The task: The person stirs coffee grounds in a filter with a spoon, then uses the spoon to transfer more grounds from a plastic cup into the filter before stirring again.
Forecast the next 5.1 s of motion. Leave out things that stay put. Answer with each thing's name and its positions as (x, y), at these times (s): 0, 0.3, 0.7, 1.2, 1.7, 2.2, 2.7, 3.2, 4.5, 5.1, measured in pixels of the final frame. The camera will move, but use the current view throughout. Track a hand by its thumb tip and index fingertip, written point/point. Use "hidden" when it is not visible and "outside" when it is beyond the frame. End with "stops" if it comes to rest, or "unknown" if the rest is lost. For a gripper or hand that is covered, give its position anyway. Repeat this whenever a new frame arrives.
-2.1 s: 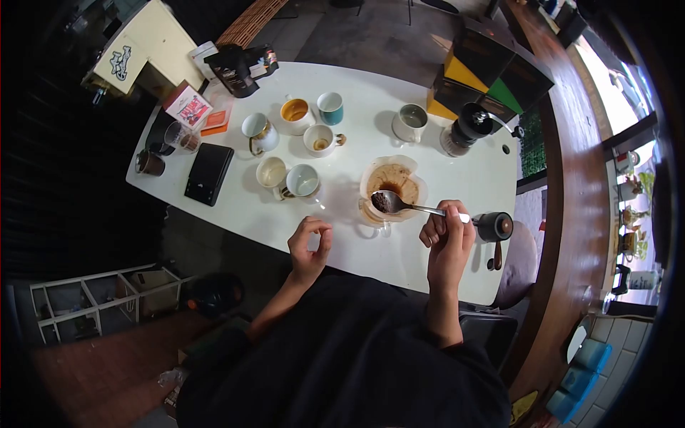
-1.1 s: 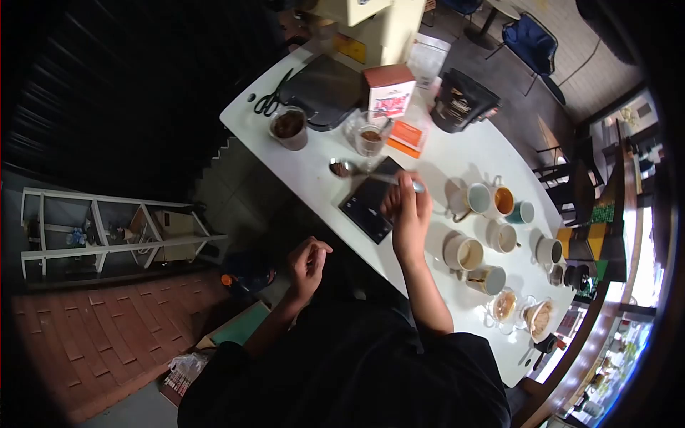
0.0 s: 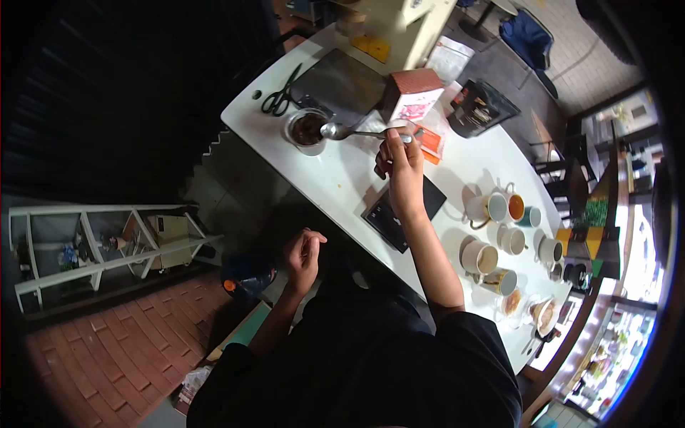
metal spoon: (362, 133) (465, 231) (548, 324) (557, 350) (551, 335) (548, 330) (550, 329) (551, 332) (552, 329) (557, 330)
left hand: (316, 235)/(322, 241) (369, 249)/(370, 258) (485, 319)/(484, 313) (517, 333)/(529, 308) (522, 325)/(535, 300) (525, 325)/(532, 306) (519, 323)/(527, 300) (523, 324)/(530, 304) (520, 324)/(530, 300) (527, 346)/(529, 323)
right hand: (393, 133)/(384, 137) (490, 238)/(478, 241) (554, 338)/(549, 335) (553, 358)/(557, 357) (547, 339)/(553, 335) (545, 335)/(550, 331) (547, 334)/(552, 331) (549, 336)/(553, 334) (556, 331)/(555, 331) (565, 333)/(560, 333)

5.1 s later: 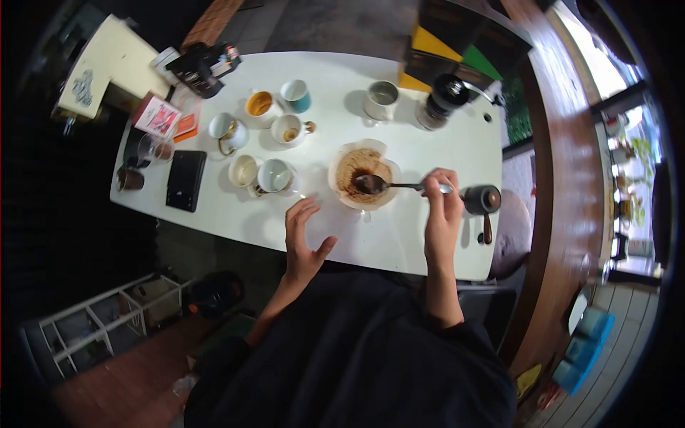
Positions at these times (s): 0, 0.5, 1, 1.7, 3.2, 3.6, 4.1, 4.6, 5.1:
metal spoon: (399, 185) (257, 222) (109, 184) (110, 171) (436, 231) (381, 202) (372, 196) stops
left hand: (343, 237)/(316, 203) (229, 256)/(226, 256) (140, 273)/(140, 273) (130, 266)/(131, 268) (352, 232)/(320, 193) (364, 214)/(340, 169) (367, 208)/(364, 178) stops
right hand: (429, 180)/(423, 186) (284, 209)/(274, 216) (110, 180)/(115, 179) (111, 166)/(115, 169) (466, 241)/(452, 242) (390, 213)/(394, 209) (375, 201)/(381, 196) (373, 202)/(376, 195) (380, 203)/(383, 196)

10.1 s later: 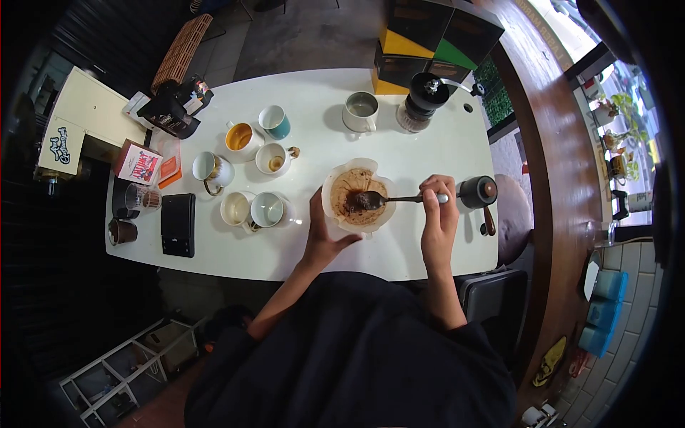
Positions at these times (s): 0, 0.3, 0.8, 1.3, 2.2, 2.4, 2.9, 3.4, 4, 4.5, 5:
metal spoon: (397, 199) (408, 199) (395, 232) (214, 288) (97, 239) (99, 238) (99, 239) (98, 243) (116, 222) (108, 227) (121, 252)
left hand: (363, 235)/(328, 188) (334, 248)/(329, 241) (318, 264)/(321, 272) (229, 300)/(238, 307) (142, 318)/(147, 324) (138, 315)/(143, 322) (142, 312)/(147, 319) (142, 309)/(148, 315) (141, 300)/(146, 308) (143, 305)/(148, 313) (155, 306)/(161, 314)
right hand: (426, 190)/(421, 196) (438, 190)/(430, 198) (437, 212)/(428, 229) (227, 267)/(231, 279) (99, 242)/(99, 237) (100, 240)/(101, 236) (97, 238)/(98, 234) (96, 240)/(97, 235) (115, 214)/(120, 217) (113, 220)/(113, 226) (127, 244)/(129, 254)

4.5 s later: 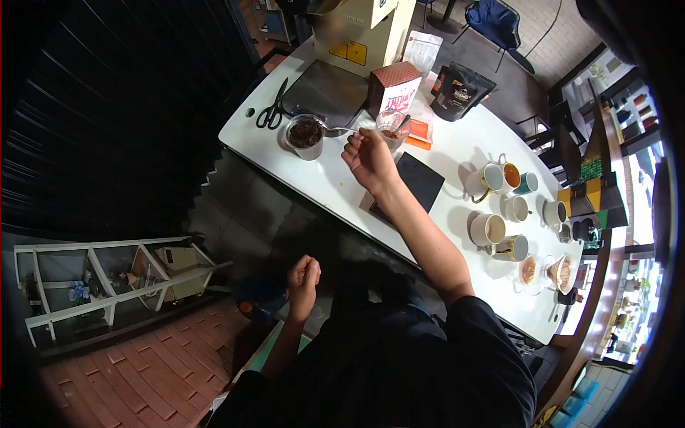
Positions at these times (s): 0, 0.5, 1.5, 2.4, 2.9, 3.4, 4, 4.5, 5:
metal spoon: (340, 128) (430, 200) (586, 302) (573, 290) (572, 287) (571, 283) (567, 283) (566, 288) (570, 290)
left hand: (316, 260)/(316, 274) (362, 277)/(361, 290) (539, 302)/(543, 284) (536, 289)/(543, 263) (545, 292)/(548, 267) (535, 289)/(537, 261) (531, 290)/(538, 263) (545, 289)/(551, 265) (542, 288)/(548, 267)
right hand: (360, 128)/(360, 137) (449, 200)/(449, 213) (587, 308)/(584, 308) (570, 295)/(577, 291) (568, 295)/(576, 291) (568, 290)/(575, 285) (562, 293)/(569, 287) (562, 299)/(569, 292) (567, 299)/(573, 296)

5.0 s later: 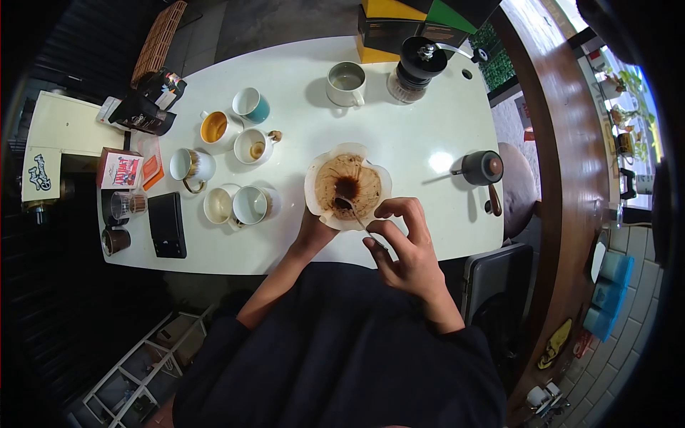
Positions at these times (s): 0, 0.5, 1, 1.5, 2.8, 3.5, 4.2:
metal spoon: (359, 220) (381, 196) (389, 190) (374, 227) (93, 255) (94, 248) (177, 291)
left hand: (362, 215)/(349, 178) (357, 217)/(342, 179) (340, 246)/(298, 200) (306, 252)/(299, 252) (140, 330)/(141, 329) (141, 324)/(143, 326) (192, 292)/(194, 294)
right hand: (366, 240)/(372, 230) (412, 191)/(410, 198) (428, 181)/(414, 191) (430, 215)/(412, 228) (96, 256)/(95, 252) (97, 239)/(99, 244) (206, 296)/(198, 295)

